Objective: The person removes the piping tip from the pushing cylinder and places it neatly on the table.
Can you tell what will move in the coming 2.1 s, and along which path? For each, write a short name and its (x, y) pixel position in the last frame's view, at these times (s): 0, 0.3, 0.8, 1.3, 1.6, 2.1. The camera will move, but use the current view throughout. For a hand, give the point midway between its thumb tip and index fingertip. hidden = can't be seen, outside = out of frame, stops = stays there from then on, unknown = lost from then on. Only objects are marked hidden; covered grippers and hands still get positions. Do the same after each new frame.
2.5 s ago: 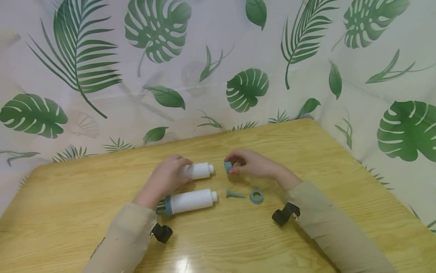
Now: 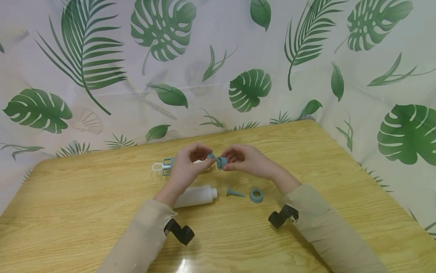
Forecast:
teal screw ring: (222, 162) (225, 163) (236, 160) (245, 159) (249, 161) (251, 163)
teal piping tip: (213, 157) (213, 154) (227, 158) (232, 159) (234, 161) (236, 164)
left hand: (221, 153) (223, 150) (234, 156) (238, 156) (239, 158) (240, 160)
right hand: (230, 161) (232, 161) (240, 158) (249, 157) (251, 158) (253, 160)

